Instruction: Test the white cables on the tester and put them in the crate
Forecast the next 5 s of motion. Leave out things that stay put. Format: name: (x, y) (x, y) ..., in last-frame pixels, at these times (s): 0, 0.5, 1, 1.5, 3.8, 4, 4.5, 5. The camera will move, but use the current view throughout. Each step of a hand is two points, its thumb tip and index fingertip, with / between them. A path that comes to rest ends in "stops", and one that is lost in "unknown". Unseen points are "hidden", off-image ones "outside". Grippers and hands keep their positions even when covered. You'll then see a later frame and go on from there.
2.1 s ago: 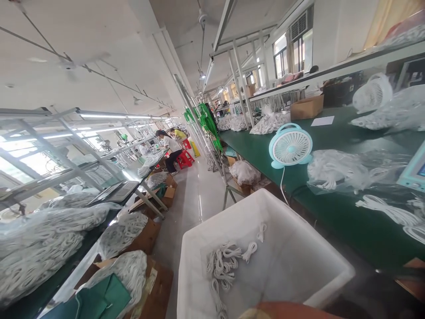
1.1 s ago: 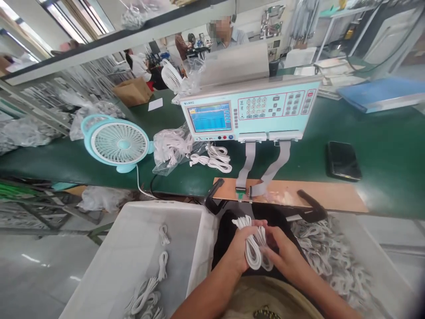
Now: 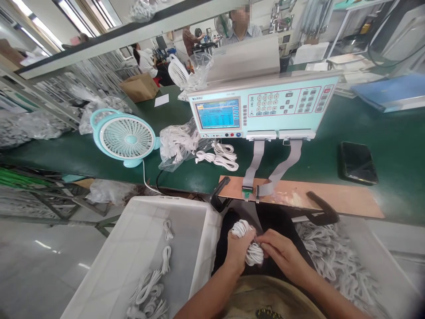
coiled white cable: (254, 253) (260, 228) (256, 221) (256, 222) hidden hidden hidden hidden
coiled white cable: (240, 231) (245, 223) (238, 218) (236, 215) (251, 234) (265, 237) (258, 234) (257, 231)
left hand: (255, 229)/(251, 233) (256, 215)/(254, 216) (250, 210)/(247, 216) (248, 209)/(246, 217) (259, 222)/(255, 217) (265, 226)/(262, 215) (265, 233)/(260, 227) (258, 227)/(261, 225)
right hand: (266, 243)/(255, 244) (261, 212)/(261, 221) (256, 206)/(255, 212) (255, 205)/(254, 211) (297, 229)/(302, 230) (289, 242)/(285, 240) (270, 238)/(263, 236) (263, 230)/(258, 235)

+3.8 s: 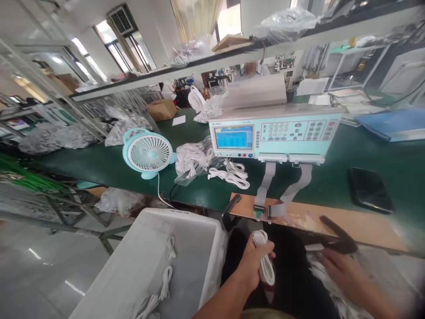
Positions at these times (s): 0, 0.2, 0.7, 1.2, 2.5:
coiled white cable: (264, 257) (279, 262) (273, 258) (271, 254) (271, 243)
left hand: (273, 244)/(267, 239) (280, 250)/(275, 237) (281, 256)/(274, 250) (272, 250)/(275, 248) (259, 225)/(260, 236)
right hand: (313, 257)/(318, 259) (306, 270)/(301, 268) (285, 263)/(278, 260) (277, 254)/(272, 259) (270, 224)/(268, 229)

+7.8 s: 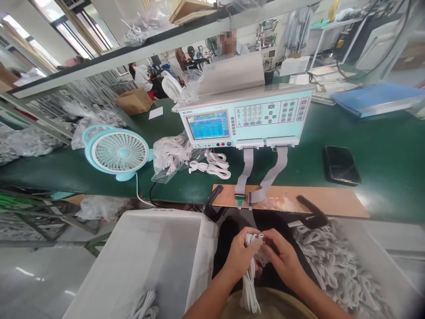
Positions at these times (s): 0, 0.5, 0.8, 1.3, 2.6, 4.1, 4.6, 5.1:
coiled white cable: (260, 252) (255, 236) (252, 239) (246, 235) (245, 224) (244, 219) (245, 225) hidden
coiled white cable: (249, 279) (241, 270) (237, 264) (229, 256) (243, 250) hidden (239, 237) (243, 270)
left hand: (261, 239)/(259, 235) (251, 234)/(253, 238) (250, 225)/(247, 230) (247, 221)/(245, 227) (240, 208)/(244, 218) (242, 206)/(238, 218) (241, 207)/(237, 221) (241, 218)/(244, 233)
right hand: (265, 244)/(261, 241) (258, 223)/(257, 227) (250, 216)/(251, 222) (247, 212)/(250, 220) (247, 213)/(246, 216) unknown

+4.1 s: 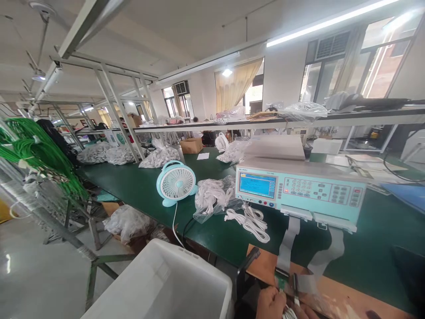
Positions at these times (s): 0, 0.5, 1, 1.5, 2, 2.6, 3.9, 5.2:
coiled white cable: (290, 313) outside hidden hidden hidden hidden hidden hidden
left hand: (286, 288)/(281, 307) (286, 290)/(281, 310) (289, 309)/outside outside outside outside (286, 295)/(285, 312) (286, 292)/(292, 301)

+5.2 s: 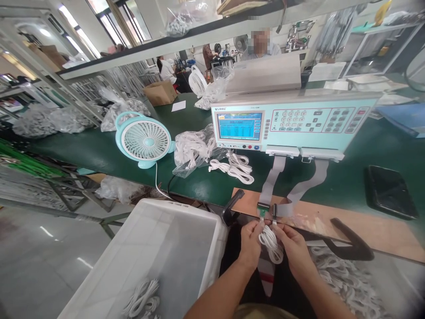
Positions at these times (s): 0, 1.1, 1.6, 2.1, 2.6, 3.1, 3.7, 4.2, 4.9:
coiled white cable: (270, 243) hidden hidden (267, 239) (278, 264) (299, 300) (286, 284) (275, 254) (272, 244)
coiled white cable: hidden hidden (142, 299) (189, 261) (254, 269) (286, 308) (268, 276) (254, 270) (252, 262)
left hand: (265, 222)/(270, 226) (163, 257)/(164, 251) (151, 287)/(149, 279) (196, 258)/(204, 232) (264, 259)/(269, 241) (299, 261)/(291, 260) (289, 294)/(291, 281) (273, 239)/(263, 245) (264, 241)/(267, 235)

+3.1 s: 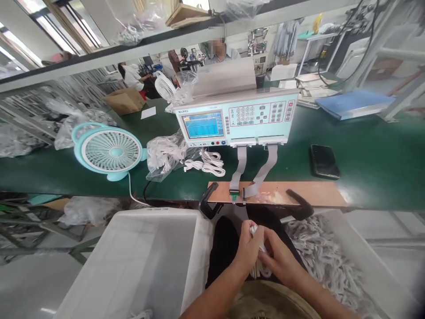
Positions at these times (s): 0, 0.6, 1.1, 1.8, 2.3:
coiled white cable: (263, 257) (253, 248) (244, 228) (241, 220) (244, 219)
coiled white cable: (254, 266) (239, 246) (228, 245) (225, 239) (226, 236)
left hand: (261, 227)/(257, 229) (255, 254)/(257, 244) (241, 215)/(235, 223) (234, 219)/(238, 215) (234, 208)/(233, 219)
right hand: (260, 255)/(255, 232) (253, 253)/(255, 250) (249, 216)/(248, 220) (242, 207)/(243, 214) (240, 207)/(242, 211)

